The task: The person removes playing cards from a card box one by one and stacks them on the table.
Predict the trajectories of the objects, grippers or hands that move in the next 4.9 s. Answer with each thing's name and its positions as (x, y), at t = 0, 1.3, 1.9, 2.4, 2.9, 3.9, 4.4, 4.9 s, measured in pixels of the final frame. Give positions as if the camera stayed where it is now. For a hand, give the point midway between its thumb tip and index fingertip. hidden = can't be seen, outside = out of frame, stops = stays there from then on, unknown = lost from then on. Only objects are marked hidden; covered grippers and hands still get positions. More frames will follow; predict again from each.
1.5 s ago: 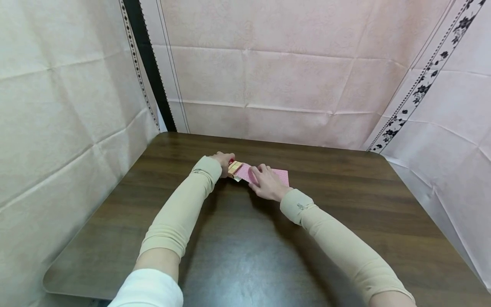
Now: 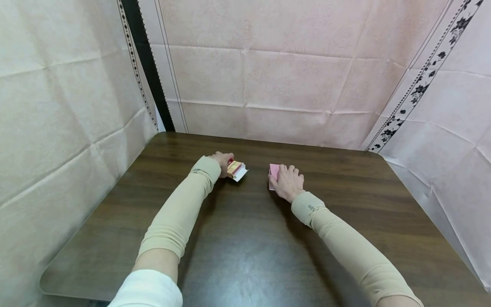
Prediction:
pink-backed playing card: hidden hidden hidden (242, 174) (244, 174) (273, 169) (274, 174) (273, 175)
right hand: (274, 174) (245, 174) (236, 179) (239, 179) (246, 178) (270, 173) stops

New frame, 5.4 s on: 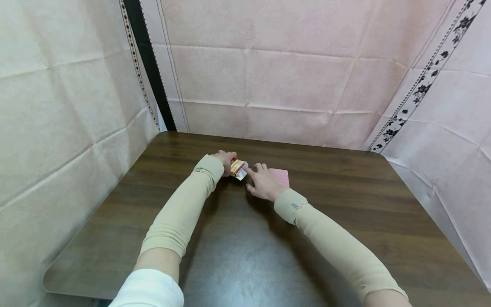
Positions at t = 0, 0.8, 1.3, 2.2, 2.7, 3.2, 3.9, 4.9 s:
pink-backed playing card: hidden (242, 173) (244, 173) (266, 168) (275, 172) (275, 175) (283, 176) (283, 176)
right hand: (243, 176) (240, 178) (242, 175) (266, 174) (275, 175) (274, 176) (248, 173) (238, 179)

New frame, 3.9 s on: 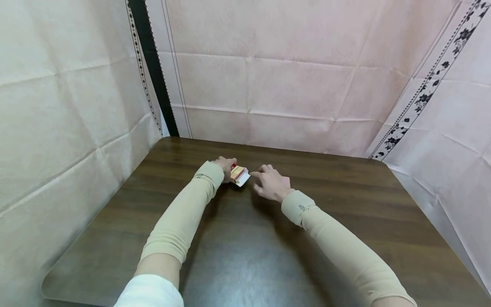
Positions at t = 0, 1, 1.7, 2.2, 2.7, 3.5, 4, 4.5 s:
pink-backed playing card: hidden (245, 179) (247, 180) (255, 177) (268, 174) (276, 181) (282, 182) (282, 182)
right hand: (251, 179) (241, 184) (247, 185) (253, 180) (267, 178) (276, 183) (272, 179) (249, 179)

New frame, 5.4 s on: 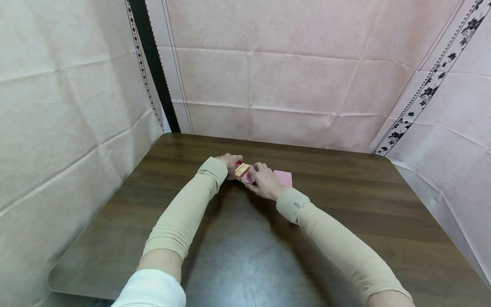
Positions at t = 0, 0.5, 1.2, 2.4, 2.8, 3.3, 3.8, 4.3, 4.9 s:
pink-backed playing card: (249, 176) (248, 175) (271, 169) (284, 179) stops
right hand: (246, 180) (250, 179) (269, 175) (274, 174) (254, 176) (247, 181) (247, 181) (246, 181) (254, 181)

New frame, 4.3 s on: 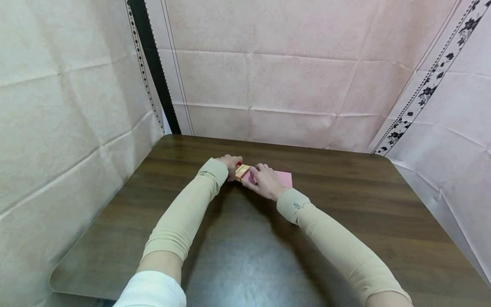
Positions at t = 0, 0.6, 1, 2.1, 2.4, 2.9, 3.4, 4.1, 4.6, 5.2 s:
pink-backed playing card: (249, 177) (253, 176) (262, 171) (276, 177) (283, 179) (283, 179) (283, 179) (283, 179) (283, 179) hidden
pink-backed playing card: hidden hidden hidden hidden hidden hidden hidden (249, 177) (258, 175) (277, 172)
right hand: (246, 181) (254, 181) (264, 174) (277, 179) (275, 178) (252, 177) (250, 180) (247, 181) (259, 181) (276, 178)

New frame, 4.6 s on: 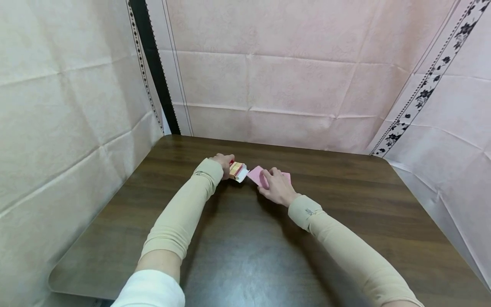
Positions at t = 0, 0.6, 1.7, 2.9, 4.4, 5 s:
pink-backed playing card: (257, 176) (276, 172) (276, 178) (285, 180) (285, 180) hidden
pink-backed playing card: hidden hidden hidden hidden (250, 179) (271, 169)
right hand: (258, 181) (275, 178) (276, 181) (248, 181) (253, 184) (269, 176)

